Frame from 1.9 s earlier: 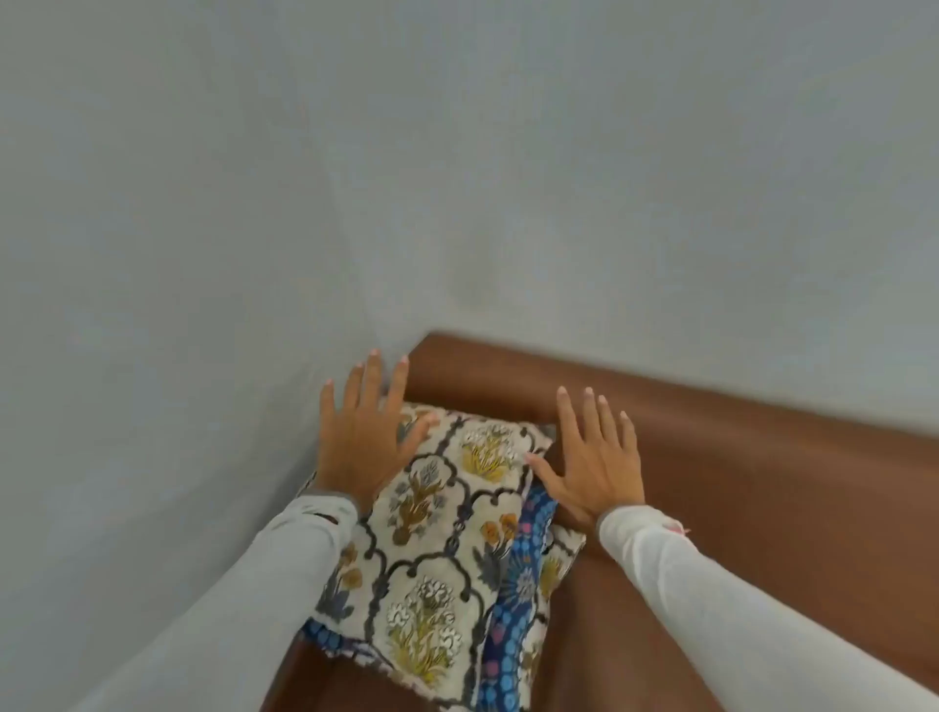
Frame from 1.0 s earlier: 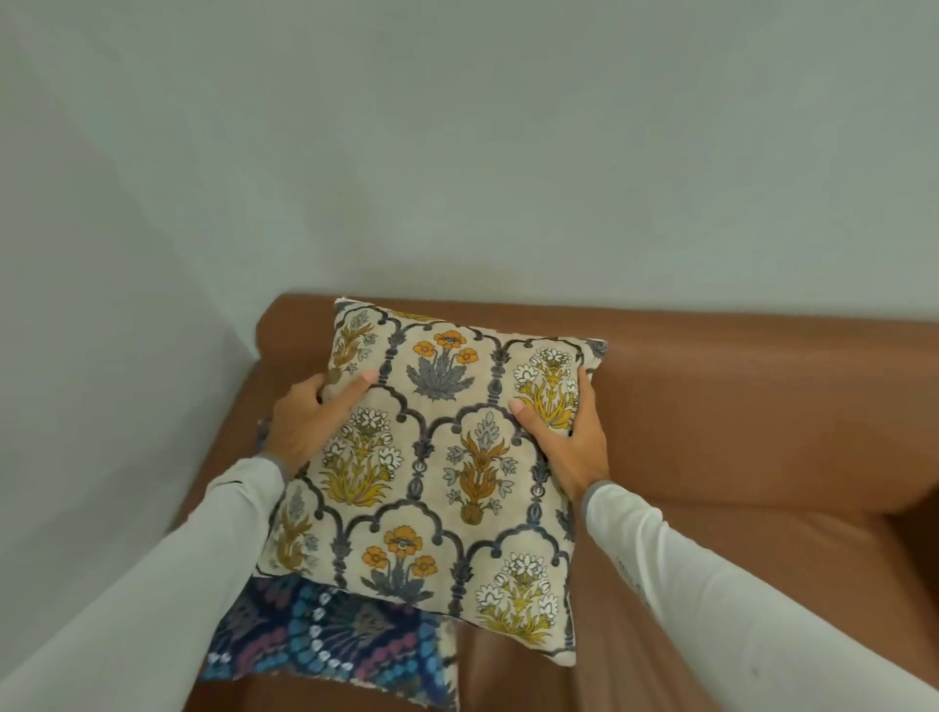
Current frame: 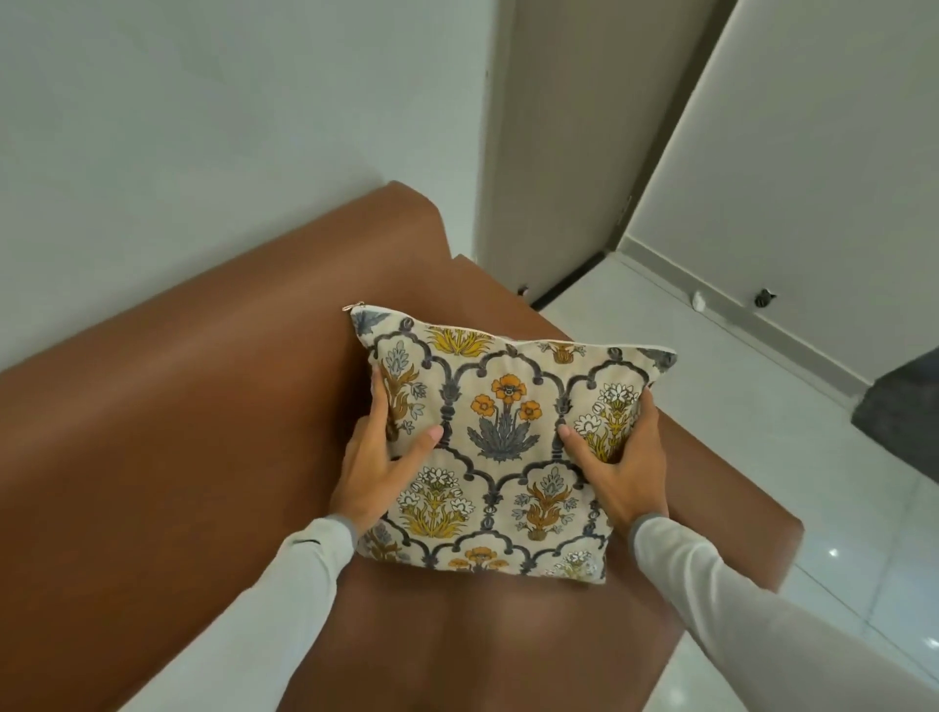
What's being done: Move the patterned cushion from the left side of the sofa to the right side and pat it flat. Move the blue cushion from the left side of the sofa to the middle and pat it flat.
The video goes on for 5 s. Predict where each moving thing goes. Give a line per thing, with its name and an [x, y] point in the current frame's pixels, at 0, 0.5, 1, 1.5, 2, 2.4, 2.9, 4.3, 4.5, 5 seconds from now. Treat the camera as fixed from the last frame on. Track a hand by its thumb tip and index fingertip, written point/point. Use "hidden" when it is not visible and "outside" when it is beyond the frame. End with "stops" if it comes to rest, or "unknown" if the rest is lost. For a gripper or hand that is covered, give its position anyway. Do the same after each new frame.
cream floral patterned cushion: [496, 452] [493, 443] [491, 447] [363, 575] stops
left hand: [440, 427]/[376, 358] [438, 423]/[375, 357] [474, 435]/[433, 345] [421, 412]/[387, 329] outside unknown
right hand: [560, 426]/[633, 382] [550, 428]/[621, 386] [519, 425]/[572, 346] [482, 416]/[523, 333] outside unknown

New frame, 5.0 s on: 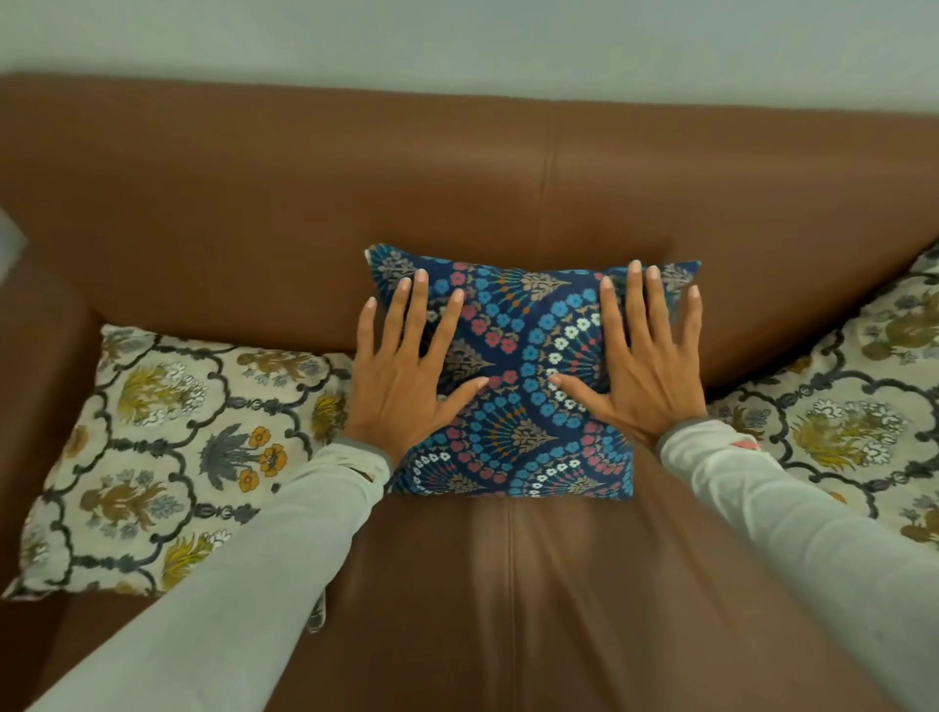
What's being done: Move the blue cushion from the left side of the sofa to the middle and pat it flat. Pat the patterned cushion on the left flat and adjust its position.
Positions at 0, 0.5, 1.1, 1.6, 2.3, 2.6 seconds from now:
blue fan-patterned cushion: [521, 379] [347, 334] stops
cream floral patterned cushion: [198, 462] [198, 462] [168, 459] [44, 418] stops
left hand: [481, 369]/[447, 292] [176, 437]/[126, 390] [73, 444]/[39, 435] outside [41, 430]/outside [60, 418]/outside
right hand: [556, 370]/[611, 282] [254, 437]/[272, 359] [242, 419]/[303, 350] [98, 382]/[107, 278] [92, 401]/[66, 287] [111, 388]/[104, 278]

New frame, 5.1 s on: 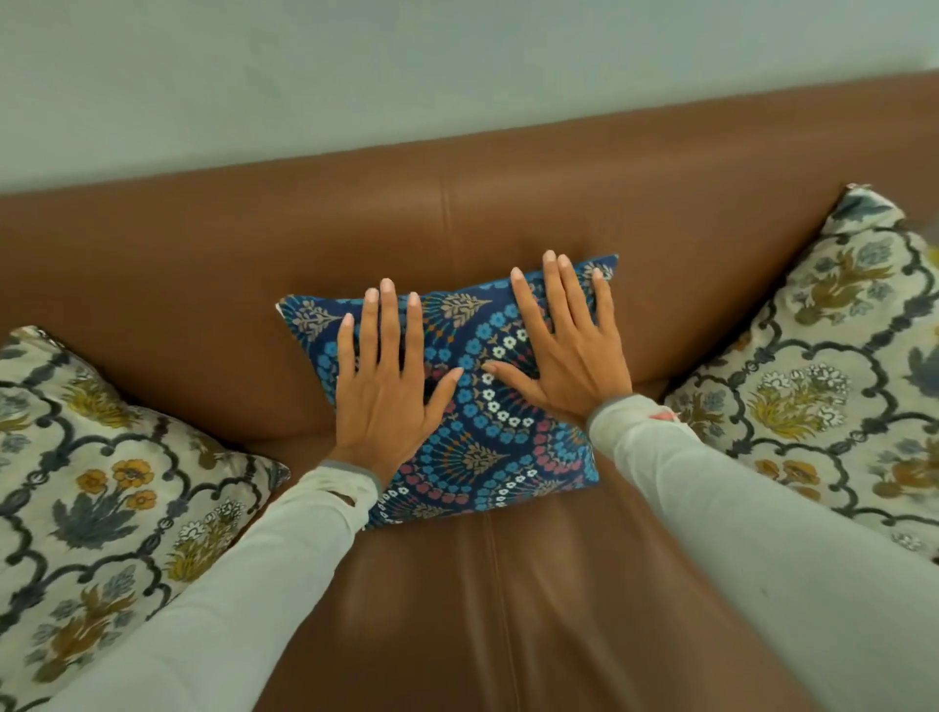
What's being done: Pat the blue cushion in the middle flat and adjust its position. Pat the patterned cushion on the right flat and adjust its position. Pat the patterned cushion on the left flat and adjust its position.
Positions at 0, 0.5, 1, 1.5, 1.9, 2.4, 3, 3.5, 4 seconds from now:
cream floral patterned cushion: [844, 396] [844, 396] [799, 390] [815, 376] [826, 376] [816, 359] [816, 359] hidden hidden
blue fan-patterned cushion: [469, 396] [453, 361] stops
left hand: [454, 359]/[404, 295] [840, 353]/[804, 277] [886, 268]/[809, 264] [900, 267]/[827, 272] outside/[937, 212] outside/[899, 212] [326, 384]/[260, 305] outside outside
right hand: [489, 355]/[524, 272] outside outside outside outside outside [429, 326]/[471, 227] [84, 458]/[138, 383] [50, 461]/[93, 414]

